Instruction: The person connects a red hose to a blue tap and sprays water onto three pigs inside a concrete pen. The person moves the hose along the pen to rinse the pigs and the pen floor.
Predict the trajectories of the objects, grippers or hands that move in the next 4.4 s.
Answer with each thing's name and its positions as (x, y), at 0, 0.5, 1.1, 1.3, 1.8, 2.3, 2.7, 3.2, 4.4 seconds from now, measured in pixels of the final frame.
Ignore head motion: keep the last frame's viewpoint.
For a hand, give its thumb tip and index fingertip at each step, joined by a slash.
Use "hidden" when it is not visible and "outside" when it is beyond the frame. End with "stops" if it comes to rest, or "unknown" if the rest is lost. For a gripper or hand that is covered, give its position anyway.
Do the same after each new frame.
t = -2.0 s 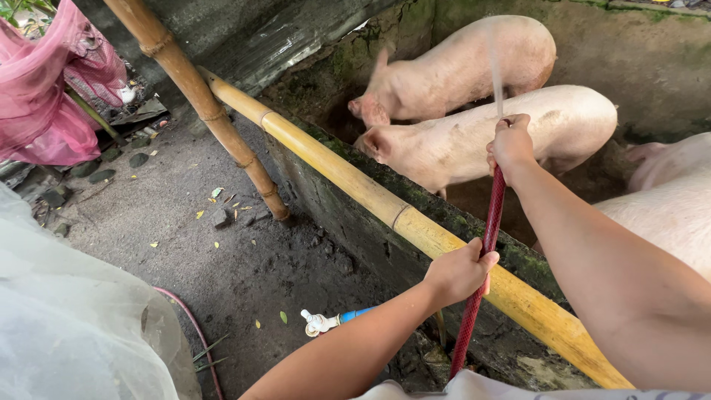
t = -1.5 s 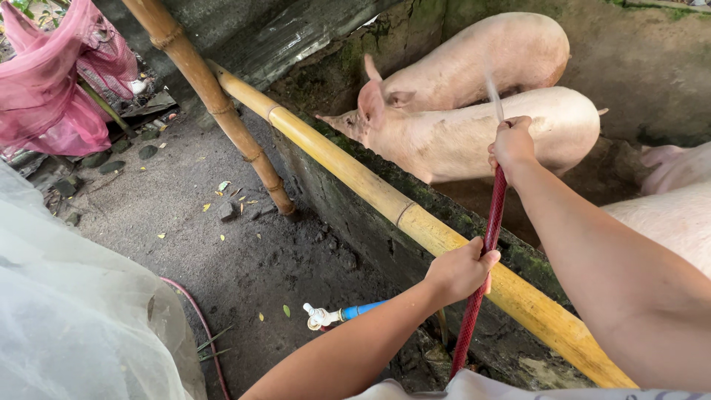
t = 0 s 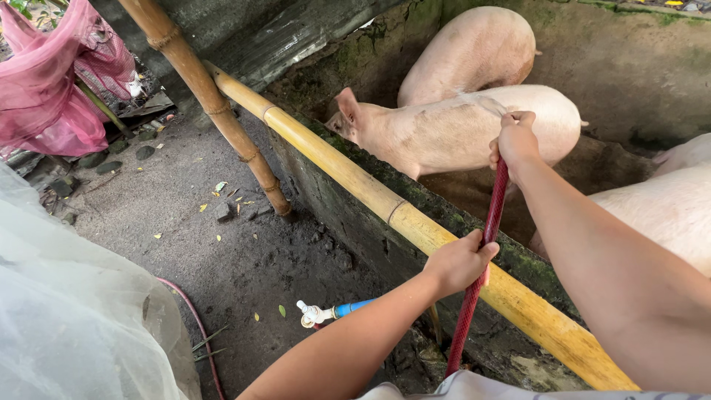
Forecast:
red hose: (494, 209) (483, 211) (488, 207) (485, 209) (506, 219) (533, 224) (549, 221) (575, 225) (627, 223)
left hand: (495, 244)/(488, 254) (484, 247)/(477, 258) (486, 242)/(480, 254) (490, 246)/(482, 260) (492, 248)/(484, 266) (511, 246)/(504, 267) (527, 243)/(519, 264) (551, 249)/(539, 268) (611, 245)/(593, 265)
right hand: (507, 116)/(509, 116) (485, 122)/(491, 124) (501, 130)/(506, 131) (472, 134)/(474, 131) (545, 140)/(552, 144) (598, 150)/(602, 157) (617, 144)/(622, 151) (647, 148)/(651, 154) outside

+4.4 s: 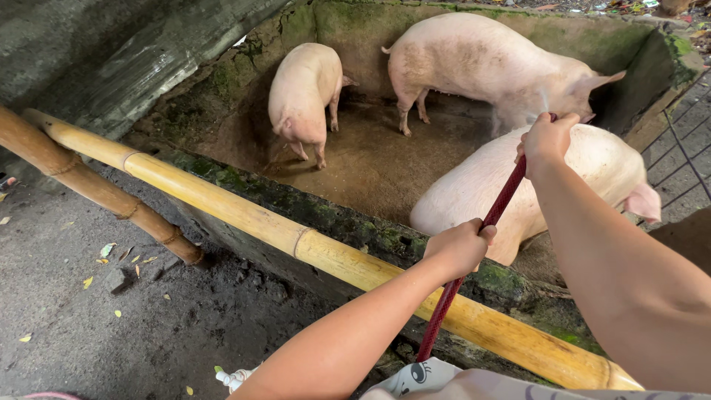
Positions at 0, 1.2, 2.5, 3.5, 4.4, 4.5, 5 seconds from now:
red hose: (502, 200) (501, 198) (423, 208) (428, 233) (416, 228) (413, 226) (385, 226)
left hand: (492, 226)/(484, 246) (492, 225)/(484, 245) (399, 233)/(395, 254) (388, 267)/(392, 280) (374, 261)/(359, 294) (369, 257)/(352, 290) (331, 254)/(317, 284)
right hand: (544, 112)/(550, 119) (545, 110)/(550, 113) (477, 126)/(483, 130) (479, 159)/(487, 156) (479, 154)/(485, 157) (478, 157)/(486, 155) (460, 151)/(466, 152)

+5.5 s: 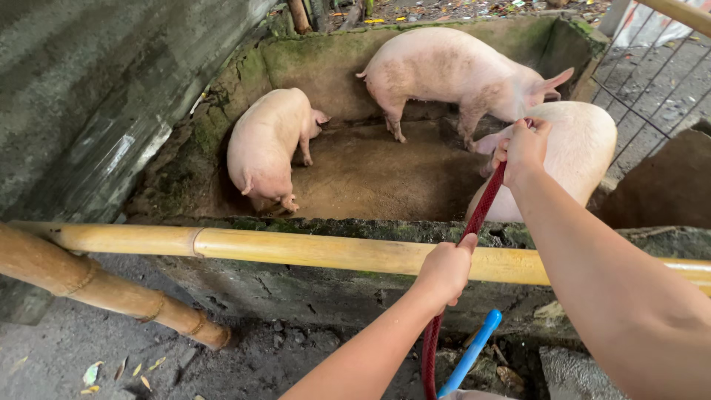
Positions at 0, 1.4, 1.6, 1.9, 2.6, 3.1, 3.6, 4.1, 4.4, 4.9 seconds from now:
red hose: (485, 201) (505, 176) (503, 175) (497, 177) (499, 175) (502, 180) (484, 192) (453, 184) (439, 180) (458, 181)
left hand: (472, 233)/(466, 269) (501, 204)/(495, 241) (500, 203)/(495, 239) (495, 205)/(491, 239) (497, 203)/(491, 239) (491, 207)/(483, 237) (469, 220)/(456, 249) (441, 215)/(430, 246) (429, 213)/(425, 243) (445, 211)/(434, 239)
right hand: (519, 122)/(524, 124) (524, 103)/(528, 101) (520, 96)/(524, 95) (515, 99)/(518, 96) (513, 94)/(516, 92) (535, 107)/(539, 107) (518, 118)/(522, 119) (474, 101)/(477, 98) (451, 95)/(455, 93) (485, 103)/(489, 99)

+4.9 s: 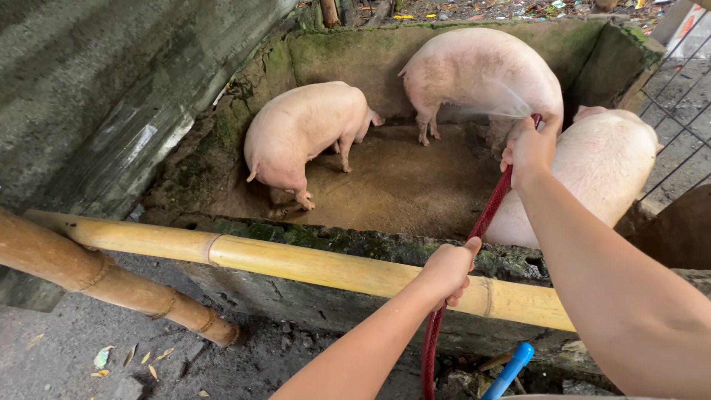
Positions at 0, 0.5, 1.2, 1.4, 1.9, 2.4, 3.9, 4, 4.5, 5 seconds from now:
red hose: (492, 203) (494, 198) (489, 192) (488, 192) (478, 189) (467, 187) (508, 195) (510, 195) (512, 194) (517, 192)
left hand: (477, 236)/(463, 267) (479, 231)/(466, 263) (474, 227)/(462, 257) (473, 226)/(459, 257) (466, 223)/(456, 256) (456, 221)/(449, 253) (490, 228)/(476, 255) (491, 228)/(477, 254) (488, 229)/(479, 252) (494, 226)/(481, 250)
right hand: (528, 120)/(533, 116) (526, 112)/(530, 111) (523, 105)/(526, 104) (519, 104)/(522, 102) (506, 99)/(510, 96) (489, 95)/(494, 93) (550, 111)/(555, 109) (552, 110)/(556, 108) (561, 109)/(563, 111) (566, 107)/(570, 108)

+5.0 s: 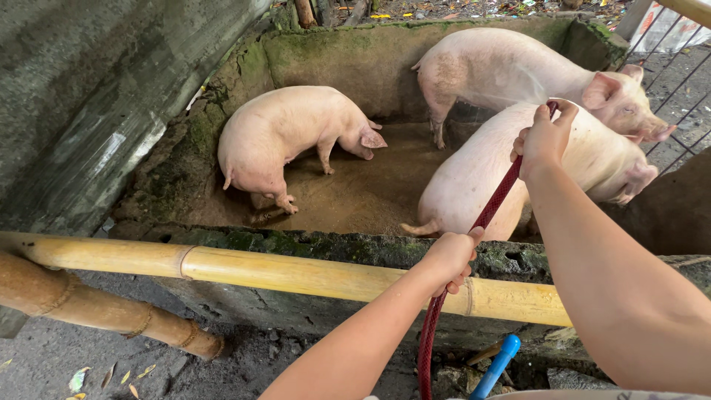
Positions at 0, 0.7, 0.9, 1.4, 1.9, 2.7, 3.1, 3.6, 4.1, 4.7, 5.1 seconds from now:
red hose: (499, 194) (506, 194) (504, 195) (502, 195) (496, 194) (480, 200) stops
left hand: (478, 229)/(465, 254) (473, 246)/(479, 254) (476, 240)/(474, 253) (481, 232)/(470, 255) (480, 230)/(467, 257) (467, 233)/(455, 263) (463, 234)/(452, 264) (460, 234)/(447, 264) (457, 234)/(446, 264) (460, 232)/(447, 262) (464, 233)/(450, 264)
right hand: (543, 108)/(547, 108) (547, 107)/(550, 106) (550, 108)/(554, 107) (541, 109)/(546, 108) (527, 106)/(530, 104) (498, 112)/(503, 109) (497, 111)/(502, 109) (512, 112)/(516, 112) (507, 114)/(509, 113) (499, 107)/(501, 105) (492, 105)/(493, 100)

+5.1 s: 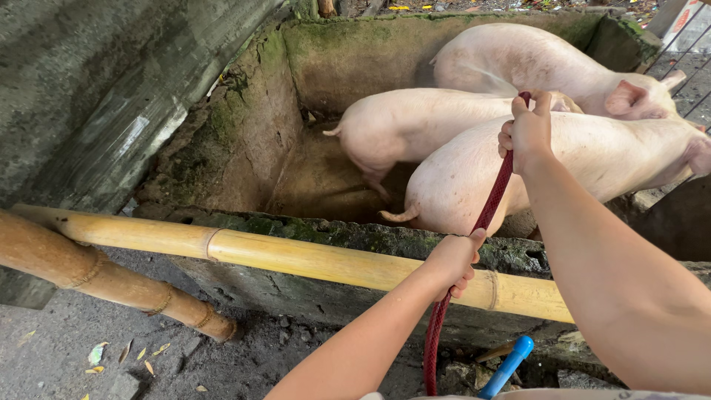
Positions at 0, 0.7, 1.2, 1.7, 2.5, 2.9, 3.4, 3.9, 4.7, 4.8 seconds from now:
red hose: (497, 193) (507, 201) (560, 229) (636, 235) (692, 252) (685, 278) (645, 314) (655, 347) outside outside
left hand: (483, 229)/(467, 258) (485, 232)/(467, 260) (533, 259)/(512, 285) (622, 270)/(600, 303) (690, 302)/(676, 335) (682, 330)/(666, 367) (656, 381)/outside outside outside outside
right hand: (517, 101)/(519, 96) (559, 116)/(566, 113) (626, 145)/(632, 145) (675, 140)/(681, 138) (695, 150)/(700, 146) (708, 174)/(706, 168) (648, 199)/(656, 194) (628, 224)/(629, 218) (689, 225)/(685, 221) (708, 224)/(710, 218)

